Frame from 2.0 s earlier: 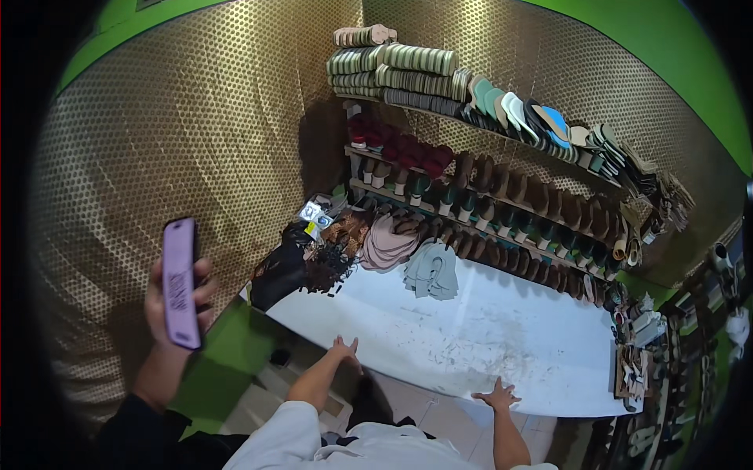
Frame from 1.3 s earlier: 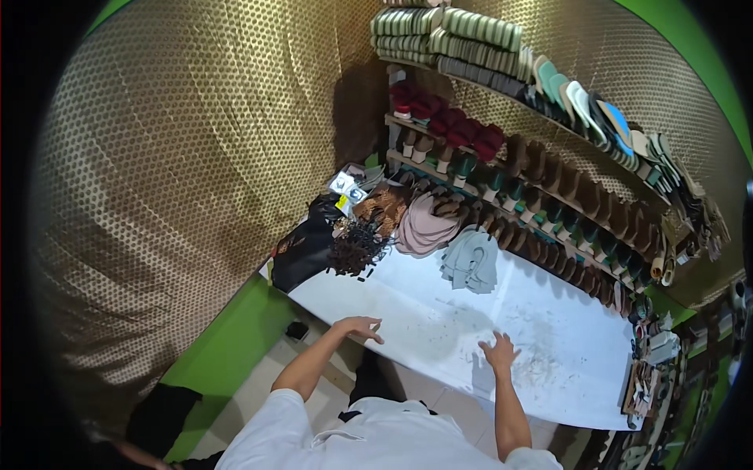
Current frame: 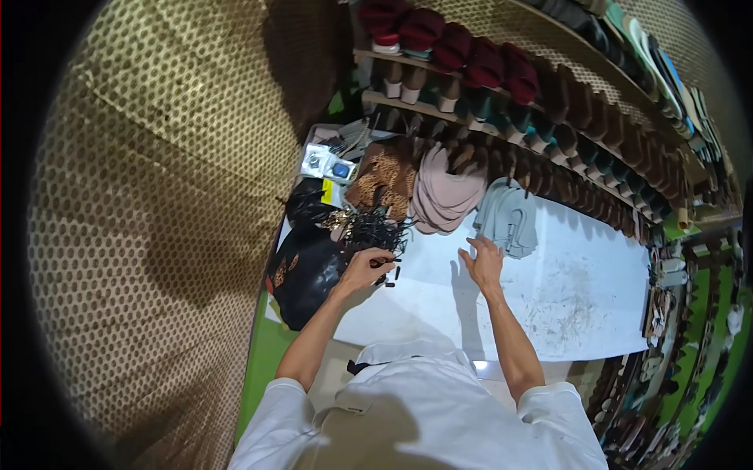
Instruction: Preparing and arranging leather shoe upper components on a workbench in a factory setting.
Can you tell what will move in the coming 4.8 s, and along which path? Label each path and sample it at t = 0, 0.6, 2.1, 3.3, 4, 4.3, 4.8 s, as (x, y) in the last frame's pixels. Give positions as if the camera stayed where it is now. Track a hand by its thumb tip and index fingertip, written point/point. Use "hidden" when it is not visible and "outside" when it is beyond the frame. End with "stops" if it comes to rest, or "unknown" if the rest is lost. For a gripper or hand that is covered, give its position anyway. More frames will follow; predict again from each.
pink leather shoe upper: (447, 187) (447, 187) (466, 150) (449, 323) (446, 326) (451, 332) (451, 332)
left hand: (393, 267)/(392, 257) (367, 259)/(363, 259) (444, 240)/(447, 213) (441, 355)/(443, 340) (418, 340)/(416, 325) (388, 312)/(385, 300) (358, 254)/(354, 245)
right hand: (460, 253)/(468, 241) (462, 240)/(464, 235) (488, 168)/(485, 156) (459, 351)/(459, 344) (455, 317)/(457, 307) (424, 282)/(426, 276) (378, 227)/(376, 220)

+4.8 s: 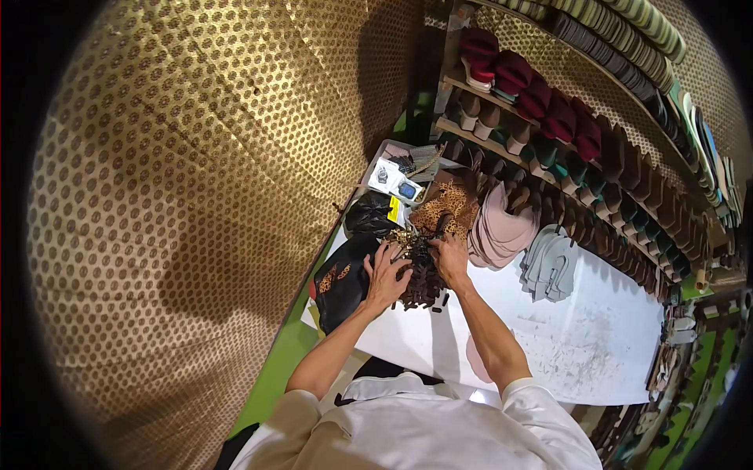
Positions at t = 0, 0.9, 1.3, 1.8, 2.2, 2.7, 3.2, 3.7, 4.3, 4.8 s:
pink leather shoe upper: (478, 362) (478, 362) (478, 362) (478, 362) (478, 362) (495, 362) (501, 369) (529, 376) stops
thin black trim strip: hidden (450, 238) (471, 258) (490, 305) (500, 350) (505, 365) (503, 363) (495, 353) stops
left hand: (411, 274)/(409, 265) (445, 240)/(444, 235) (463, 265)/(462, 260) (463, 298)/(462, 294) (482, 348)/(480, 344) (476, 351)/(475, 348) (458, 344)/(463, 338) (454, 344)/(463, 334) stops
right hand: (433, 251)/(432, 244) (456, 247)/(458, 245) (485, 264)/(477, 268) (515, 310)/(509, 325) (518, 360)/(517, 362) (482, 360)/(485, 349) (477, 352)/(476, 348) (471, 336)/(473, 330) (468, 336)/(477, 321) (469, 335)/(481, 318)

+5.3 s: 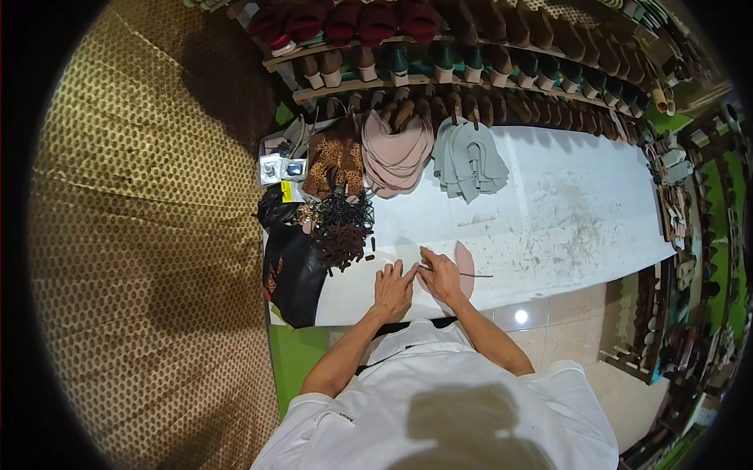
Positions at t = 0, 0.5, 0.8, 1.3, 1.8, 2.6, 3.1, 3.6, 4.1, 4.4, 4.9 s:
thin black trim strip: (459, 274) (450, 272) (452, 272) (449, 273) (448, 276) (441, 280) stops
left hand: (409, 286)/(418, 264) (409, 283)/(417, 263) (411, 283)/(417, 263) (414, 283)/(416, 262) (417, 285)/(420, 266) (420, 284)/(425, 267) (423, 288)/(429, 272) (424, 291)/(432, 276) stops
right hand: (423, 269)/(424, 249) (433, 272)/(437, 267) (438, 274)/(441, 270) (438, 276)/(441, 275) (435, 279)/(439, 279) (434, 280)/(438, 279) (432, 280)/(437, 279) (441, 284)/(443, 278) (446, 283)/(447, 279) stops

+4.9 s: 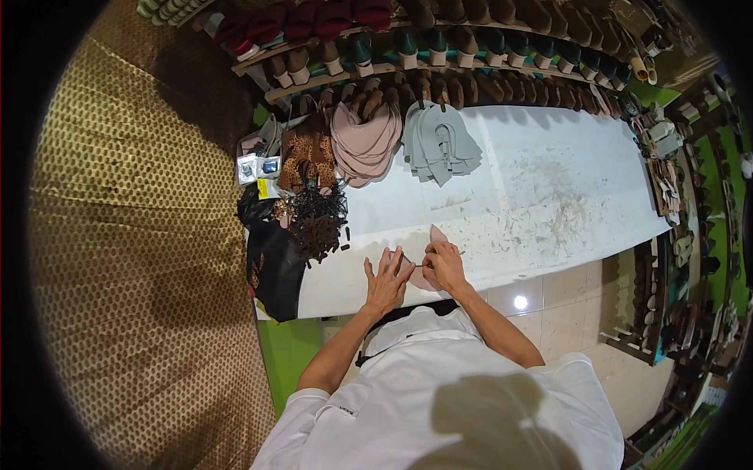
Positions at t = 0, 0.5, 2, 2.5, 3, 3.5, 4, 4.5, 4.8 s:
left hand: (403, 281)/(415, 264) (413, 285)/(417, 268) (420, 280)/(424, 264) (422, 281)/(426, 265) (423, 281)/(428, 265) (420, 282)/(426, 265) (420, 285)/(425, 261) (424, 283)/(427, 259) (427, 284)/(430, 261)
right hand: (426, 268)/(428, 265) (433, 272)/(434, 264) (434, 263)/(437, 256) (445, 261)/(446, 256) (447, 255)/(449, 251) (445, 252)/(443, 248) stops

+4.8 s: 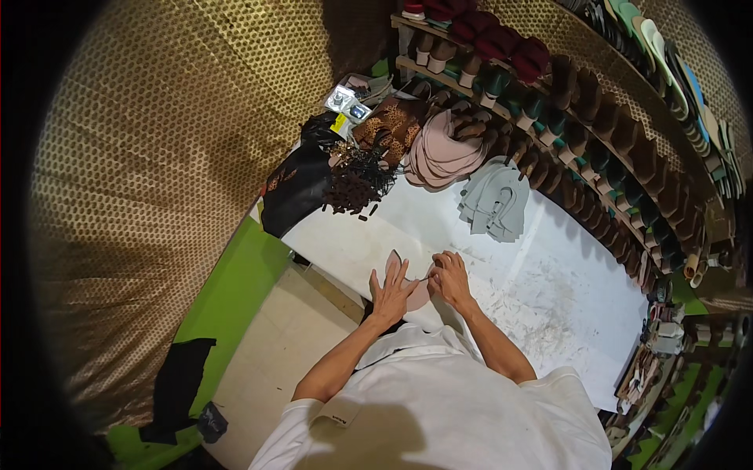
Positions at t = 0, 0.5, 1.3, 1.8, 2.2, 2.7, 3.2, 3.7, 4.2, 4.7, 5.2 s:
left hand: (400, 296)/(417, 282) (405, 299)/(420, 280) (407, 298)/(421, 277) (408, 298)/(423, 279) (408, 297)/(426, 276) (410, 298)/(426, 276) (409, 298)/(428, 272) (411, 296)/(431, 267) (414, 296)/(430, 268) (424, 289)/(430, 267) (423, 288)/(434, 265)
right hand: (433, 280)/(433, 275) (433, 283)/(435, 279) (433, 274)/(436, 272) (434, 271)/(435, 268) (436, 269)/(436, 265) (435, 266)/(436, 262) (436, 267)/(440, 263) (435, 264)/(441, 260) (442, 259)/(442, 252) stops

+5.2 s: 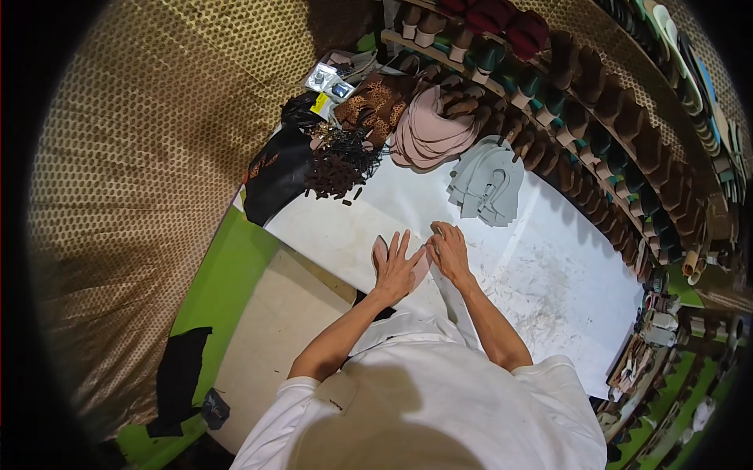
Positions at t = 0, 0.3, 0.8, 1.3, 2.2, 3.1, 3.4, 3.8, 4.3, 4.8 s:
pink leather shoe upper: (416, 273) (416, 273) (416, 273) (416, 273) (403, 279) (398, 281) (398, 282) (398, 282) (399, 278) (429, 290)
thin black trim strip: (408, 258) (410, 258) (409, 260) (407, 258) (403, 266) (401, 265) (400, 265) (400, 265) (400, 263) (428, 279)
left hand: (412, 273)/(423, 250) (411, 274)/(425, 249) (412, 272)/(422, 250) (413, 272)/(421, 249) (394, 275)/(393, 254) (389, 276)/(390, 262) (388, 277)/(386, 256) (387, 272)/(371, 250) (379, 260)/(374, 259) (398, 290)/(392, 285)
right hand: (430, 246)/(433, 242) (431, 252)/(433, 247) (433, 246)/(436, 241) (432, 242)/(435, 238) (428, 255)/(425, 245) (408, 280)/(403, 268) (402, 279)/(397, 267) (426, 269)/(438, 254) (428, 260)/(432, 260) (460, 285)/(462, 282)

